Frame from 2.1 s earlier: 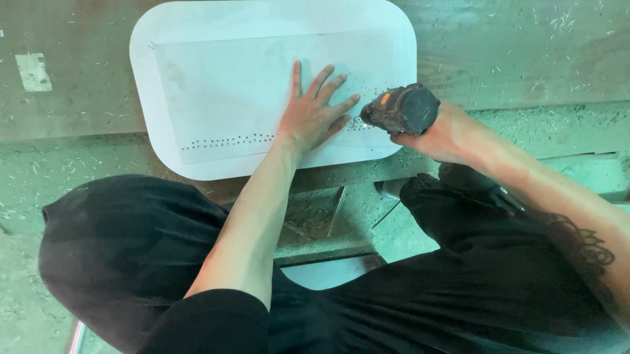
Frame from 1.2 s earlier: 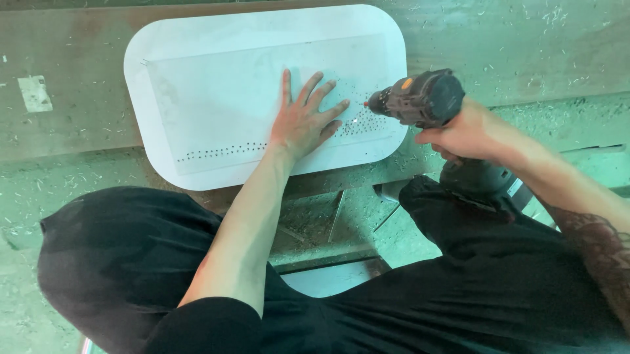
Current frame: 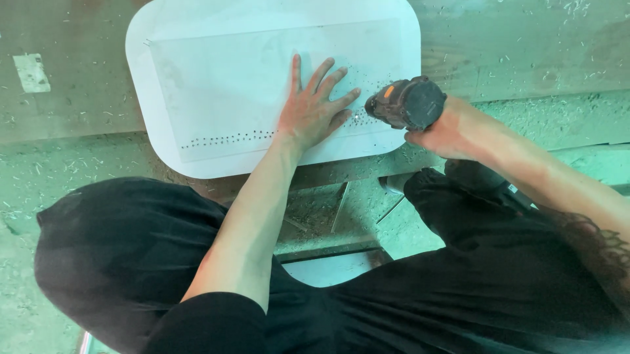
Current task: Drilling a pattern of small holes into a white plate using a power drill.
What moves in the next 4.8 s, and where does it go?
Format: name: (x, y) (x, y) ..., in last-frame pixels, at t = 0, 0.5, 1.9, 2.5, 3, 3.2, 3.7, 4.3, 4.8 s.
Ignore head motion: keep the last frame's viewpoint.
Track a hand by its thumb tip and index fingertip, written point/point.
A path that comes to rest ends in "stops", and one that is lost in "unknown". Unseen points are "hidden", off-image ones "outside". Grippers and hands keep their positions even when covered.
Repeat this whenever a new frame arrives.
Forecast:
black cordless power drill: (411, 104) (411, 103) (413, 104) (415, 103) (420, 97) (419, 103) (435, 93) (417, 101) (414, 104)
right hand: (413, 140)/(404, 122) (416, 139)/(403, 116) (416, 139)/(405, 115) (402, 135)/(391, 105) (408, 131)/(403, 113) (414, 137)/(403, 107) (427, 129)/(416, 113) (416, 139)/(399, 111) (411, 140)/(394, 111)

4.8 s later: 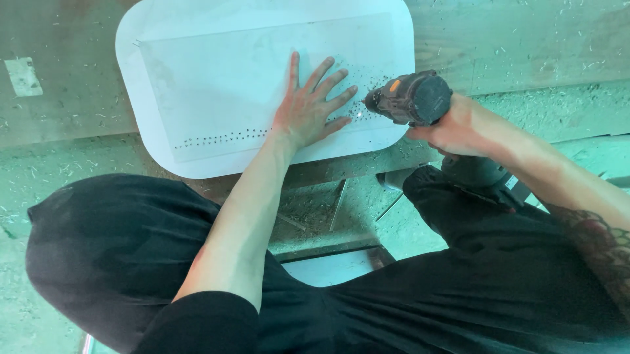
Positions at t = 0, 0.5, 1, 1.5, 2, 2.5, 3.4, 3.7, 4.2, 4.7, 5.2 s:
black cordless power drill: (414, 99) (416, 98) (421, 98) (416, 94) (419, 95) (417, 97) (419, 95) (423, 93) (496, 69) (497, 80) (456, 90)
left hand: (354, 120)/(357, 87) (354, 120)/(358, 87) (356, 120)/(361, 86) (357, 118)/(361, 85) (358, 119)/(362, 86) (357, 118)/(362, 85) (356, 120)/(361, 85) (356, 119)/(361, 85) (356, 148)/(346, 137) (342, 109)/(335, 64) (348, 113)/(341, 77)
right hand: (412, 135)/(395, 107) (415, 135)/(402, 112) (419, 135)/(402, 116) (412, 128)/(403, 108) (414, 130)/(402, 103) (415, 131)/(403, 106) (413, 129)/(399, 101) (410, 128)/(405, 113) (469, 109)/(469, 112) (470, 122)/(468, 122) (425, 110)/(436, 117)

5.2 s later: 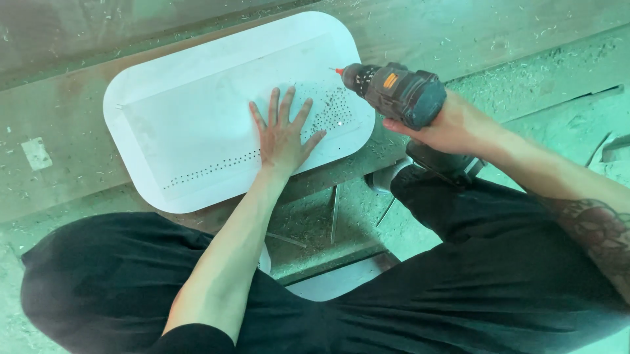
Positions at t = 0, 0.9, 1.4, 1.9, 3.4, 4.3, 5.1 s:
black cordless power drill: (404, 96) (383, 112) (380, 117) (382, 117) (368, 107) stops
left hand: (324, 133)/(311, 102) (326, 128)/(318, 103) (327, 128)/(319, 103) (328, 127)/(320, 103) (331, 130)/(324, 106) stops
right hand: (379, 121)/(394, 124) (374, 143)/(374, 123) (379, 143)/(377, 127) (384, 144)/(378, 125) (374, 134)/(370, 116) stops

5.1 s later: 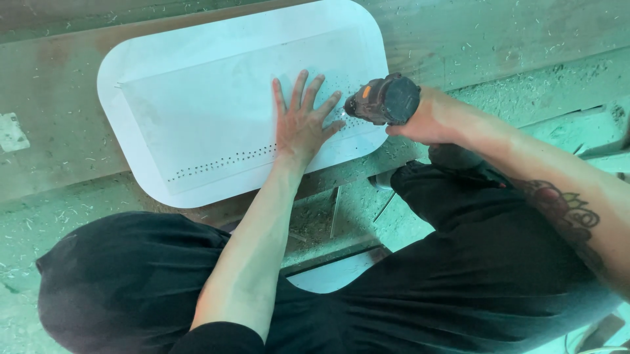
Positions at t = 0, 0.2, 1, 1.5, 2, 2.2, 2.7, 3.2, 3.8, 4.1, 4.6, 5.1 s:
black cordless power drill: (388, 100) (388, 101) (394, 100) (414, 85) (398, 94) (396, 96) stops
left hand: (345, 122)/(340, 94) (344, 123)/(339, 96) (346, 122)/(339, 95) (332, 114)/(316, 80) (339, 122)/(330, 85) stops
right hand: (390, 131)/(385, 107) (391, 133)/(385, 108) (379, 125)/(409, 135) (409, 121)/(413, 118) (385, 120)/(414, 134) (380, 129)/(412, 140) (384, 131)/(404, 134) (376, 130)/(410, 144) (399, 133)/(393, 119) (398, 132)/(393, 117) (399, 132)/(396, 118) (399, 134)/(394, 112)

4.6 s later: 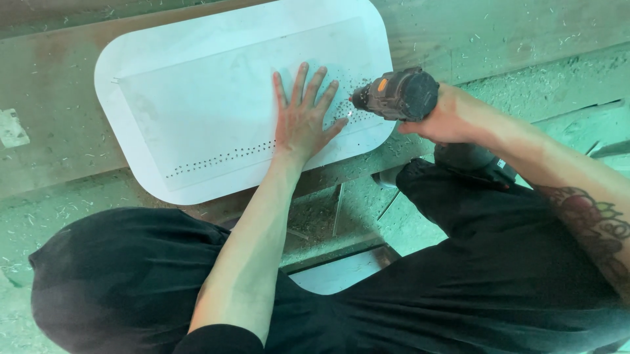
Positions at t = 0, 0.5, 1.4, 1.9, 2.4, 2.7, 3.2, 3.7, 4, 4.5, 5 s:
black cordless power drill: (402, 96) (401, 97) (393, 96) (393, 94) (394, 94) (393, 93) (392, 93) (394, 98) (402, 91) (449, 64) (399, 87)
left hand: (348, 120)/(337, 80) (349, 120)/(337, 80) (347, 120)/(337, 84) (346, 120)/(337, 87) (349, 121)/(338, 81) (348, 121)/(338, 81) (347, 121)/(338, 81) (349, 119)/(340, 85) (348, 118)/(339, 83) (330, 138)/(348, 123) (334, 109)/(325, 77)
right hand: (407, 131)/(404, 115) (407, 132)/(401, 109) (390, 130)/(382, 103) (397, 132)/(388, 106) (396, 132)/(388, 106) (396, 132)/(389, 105) (394, 132)/(388, 104) (395, 130)/(383, 104) (395, 120)/(419, 130) (431, 103)/(442, 105) (404, 124)/(403, 102)

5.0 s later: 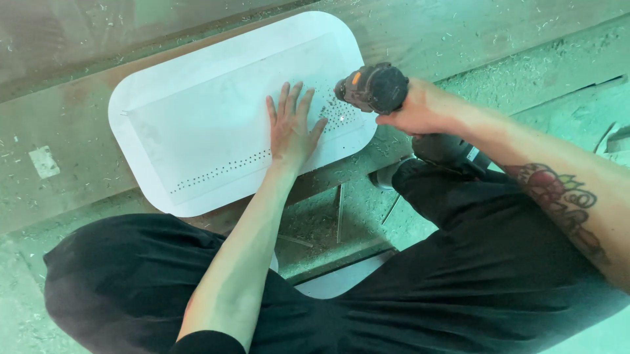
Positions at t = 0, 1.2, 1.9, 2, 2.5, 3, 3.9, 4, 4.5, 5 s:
black cordless power drill: (376, 88) (373, 95) (372, 95) (373, 95) (372, 97) (357, 89) (363, 87) (361, 88) (363, 87) (369, 90)
right hand: (385, 122)/(383, 102) (381, 126)/(374, 111) (382, 126)/(378, 115) (383, 126)/(380, 116) (379, 125)/(379, 118) (367, 120)/(369, 116) (374, 123)/(381, 123) (374, 123)/(380, 125) (370, 123)/(384, 125) (370, 121)/(375, 117)

